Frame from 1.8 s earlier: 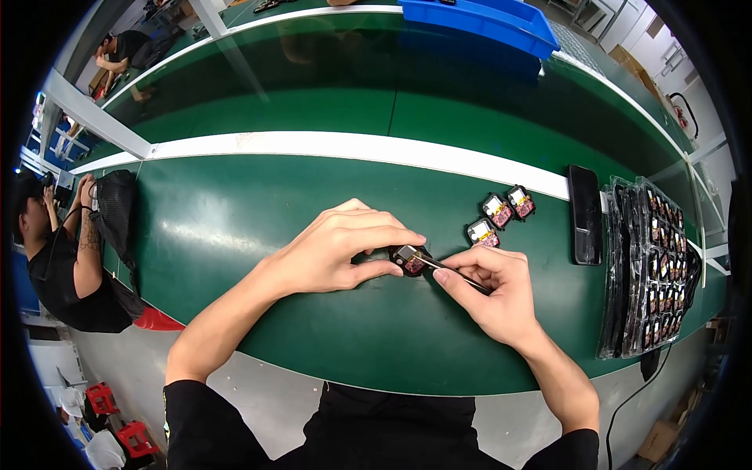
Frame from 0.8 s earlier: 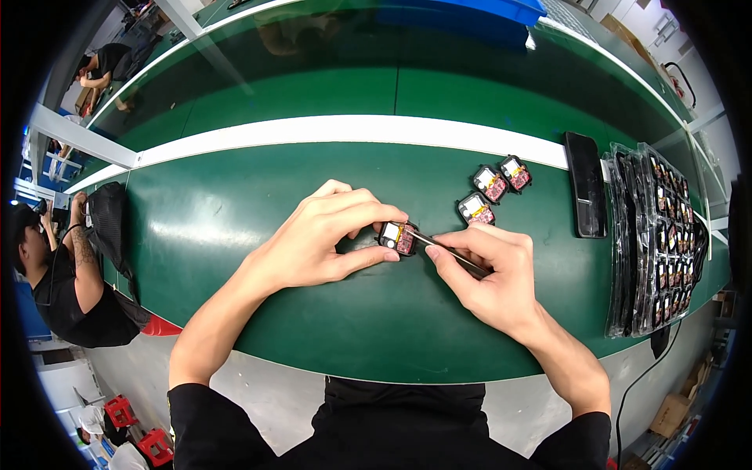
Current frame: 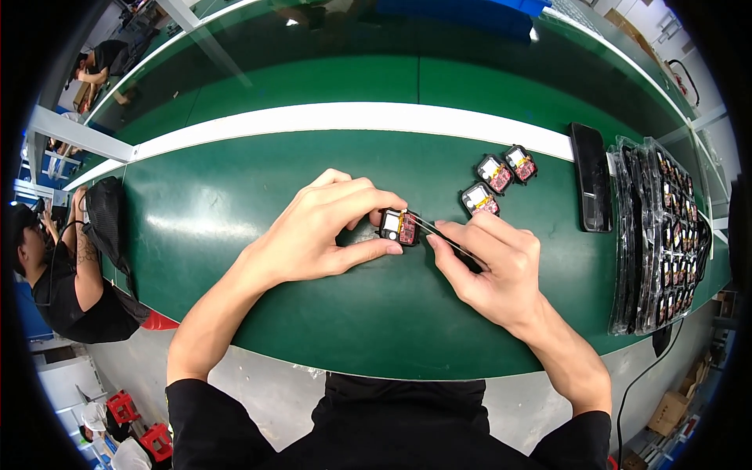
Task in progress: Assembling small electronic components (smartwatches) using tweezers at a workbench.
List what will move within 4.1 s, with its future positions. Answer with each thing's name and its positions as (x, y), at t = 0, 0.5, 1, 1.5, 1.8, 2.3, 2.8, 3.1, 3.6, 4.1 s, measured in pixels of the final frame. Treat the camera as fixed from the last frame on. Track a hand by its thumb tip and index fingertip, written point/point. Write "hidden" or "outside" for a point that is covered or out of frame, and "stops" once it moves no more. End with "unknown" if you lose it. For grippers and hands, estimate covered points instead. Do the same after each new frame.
black smartwatch case with exposed circuit board: (398, 227) (398, 226) (398, 227) (392, 235) (391, 235) (392, 239) stops
metal tweezers: (450, 242) (443, 239) (429, 230) (449, 242) (448, 243) (446, 246) (447, 248) (446, 247) stops
left hand: (390, 255)/(403, 208) (390, 254)/(401, 208) (391, 254)/(400, 209) (377, 259)/(398, 217) (375, 258)/(397, 219) (378, 263)/(397, 222) (379, 261)/(391, 229) stops
right hand: (439, 241)/(441, 229) (437, 238)/(439, 225) (434, 238)/(435, 225) (436, 238)/(435, 231) (438, 240)/(436, 233) (436, 245)/(437, 240) (435, 246)/(438, 243) (435, 248)/(437, 244) (429, 251)/(429, 240) (430, 251)/(431, 245)

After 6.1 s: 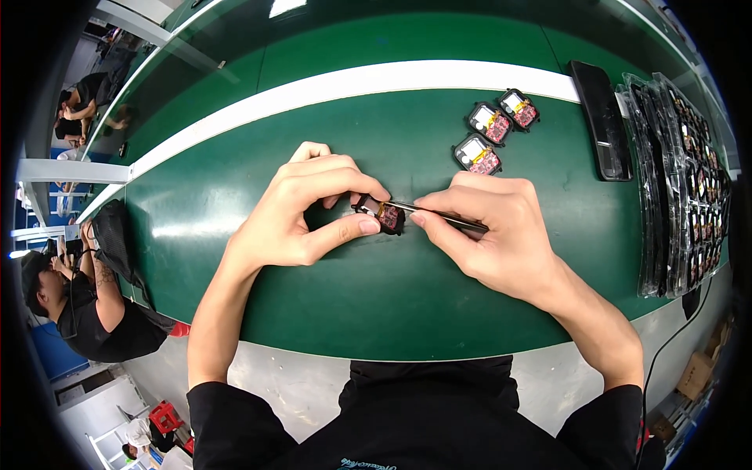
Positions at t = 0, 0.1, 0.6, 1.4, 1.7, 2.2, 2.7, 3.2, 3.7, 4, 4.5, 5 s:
right hand: (427, 217)/(426, 211) (429, 217)/(429, 214) (428, 218)/(423, 209) (431, 215)/(433, 208) (433, 220)/(437, 211) (431, 220)/(432, 212) (430, 215)/(429, 211) (432, 220)/(430, 219) (426, 223)/(421, 217) (430, 226)/(433, 225) (426, 227)/(420, 220) (425, 225)/(421, 220)

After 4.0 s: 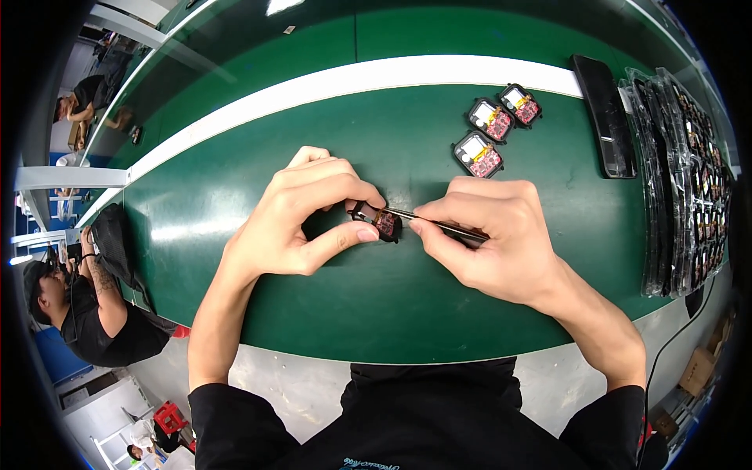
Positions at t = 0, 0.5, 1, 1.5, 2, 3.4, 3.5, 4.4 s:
black smartwatch case with exposed circuit board: (376, 221) (376, 220) (376, 221) (378, 219) (383, 213) (419, 127) (440, 114) (490, 124)
black smartwatch case with exposed circuit board: (136, 134) (136, 134) (136, 134) (136, 134) (136, 134) (136, 134) (136, 134) (163, 111)
metal tweezers: (437, 223) (434, 224) (435, 225) (437, 227) (452, 205) (473, 163) (481, 161) (427, 220)
left hand: (373, 243)/(372, 208) (369, 246)/(372, 206) (370, 248)/(374, 202) (372, 245)/(377, 206) (375, 246)/(388, 192) (416, 152)/(415, 107) (427, 137)/(433, 90) (189, 106)/(168, 100)
right hand: (429, 226)/(432, 226) (425, 228)/(419, 221) (425, 226)/(420, 221) (433, 228)/(435, 230) (443, 205)/(445, 197) (455, 166)/(460, 149) (459, 161)/(460, 143) (414, 230)/(417, 219)

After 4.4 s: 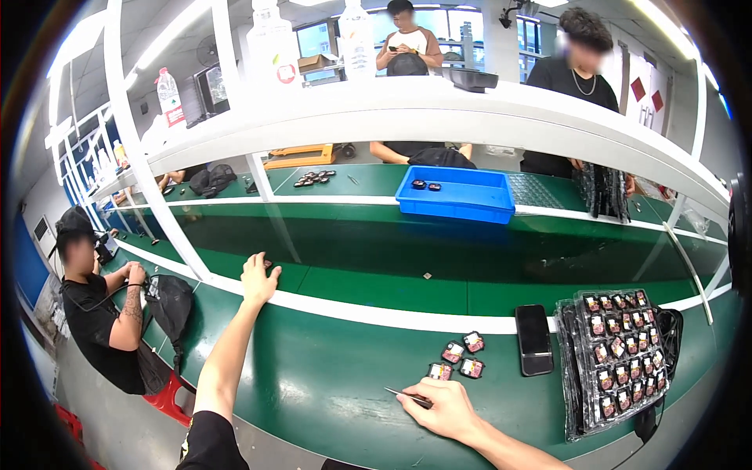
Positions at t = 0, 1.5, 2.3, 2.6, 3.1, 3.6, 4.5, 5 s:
black smartwatch case with exposed circuit board: (266, 263) (380, 346) (391, 370) stops
metal tweezers: (410, 396) (409, 393) (427, 386) (425, 388) (425, 387) (421, 385) (414, 381) (422, 386)
left hand: (277, 269)/(264, 253) (364, 362)/(366, 336) (393, 394)/(395, 369) stops
right hand: (402, 399)/(404, 395) (404, 395)/(412, 393) (420, 385)/(423, 382) stops

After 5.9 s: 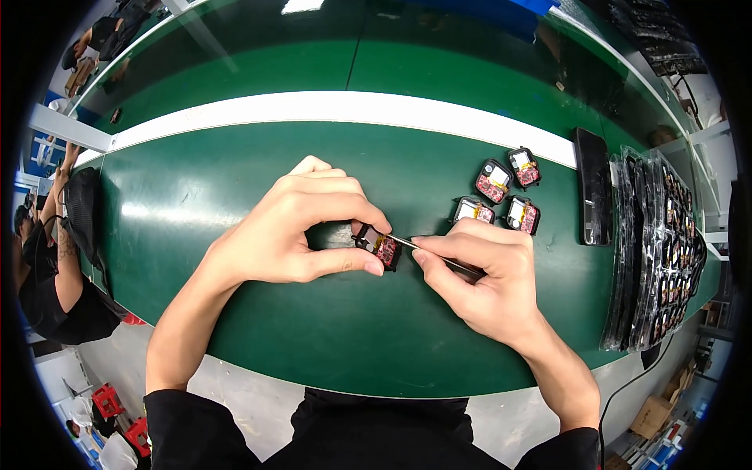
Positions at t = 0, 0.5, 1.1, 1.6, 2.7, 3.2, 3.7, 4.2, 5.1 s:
black smartwatch case with exposed circuit board: (378, 247) (378, 247) (381, 239) (380, 242) hidden hidden (497, 189) stops
metal tweezers: (436, 257) (434, 260) (451, 250) (454, 247) (548, 169) (479, 200) (453, 265) stops
stack of empty black and clear plastic trays: (656, 35) (656, 35) (656, 35) (656, 35) (656, 35) (656, 35) (656, 35) (699, 86) (684, 75)
left hand: (370, 277)/(378, 233) (369, 277)/(375, 235) (377, 270)/(384, 222) (377, 266)/(384, 223) (516, 252)/(519, 167) (376, 166)/(392, 136) (604, 32)/(565, 40) unknown
right hand: (424, 256)/(421, 243) (425, 259)/(417, 246) (441, 250)/(441, 234) (439, 245)/(440, 224) (533, 163)/(535, 146) (471, 205)/(477, 195) (714, 175)/(724, 178) unknown

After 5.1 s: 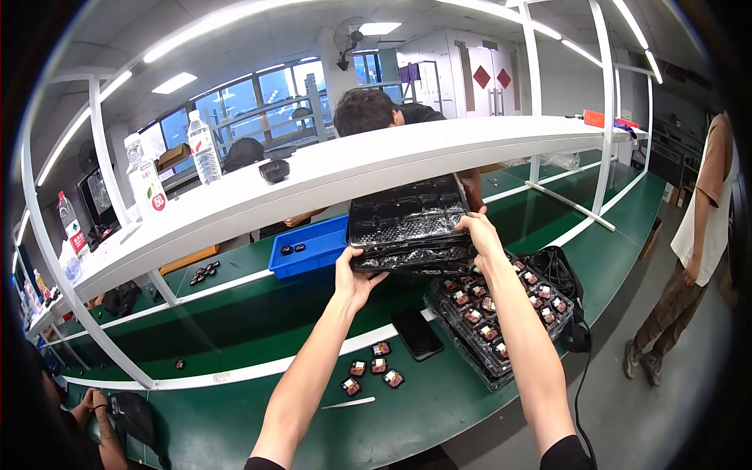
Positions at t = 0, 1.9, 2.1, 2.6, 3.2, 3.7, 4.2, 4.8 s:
stack of empty black and clear plastic trays: (411, 227) (376, 304) (355, 347) (301, 384) (295, 374) (298, 374) (306, 394) (301, 389)
left hand: (359, 249)/(371, 246) (318, 304)/(334, 303) (285, 365)/(301, 359) (244, 435)/(256, 411) (234, 446)/(226, 420) (250, 449)/(239, 421) (267, 464)/(249, 425) (252, 447)/(238, 418)
right hand: (457, 224)/(460, 216) (433, 315)/(449, 286) (418, 393)/(438, 355) (378, 452)/(406, 376) (386, 444)/(387, 356) (373, 439)/(382, 344) (384, 442)/(386, 352) (380, 443)/(377, 352)

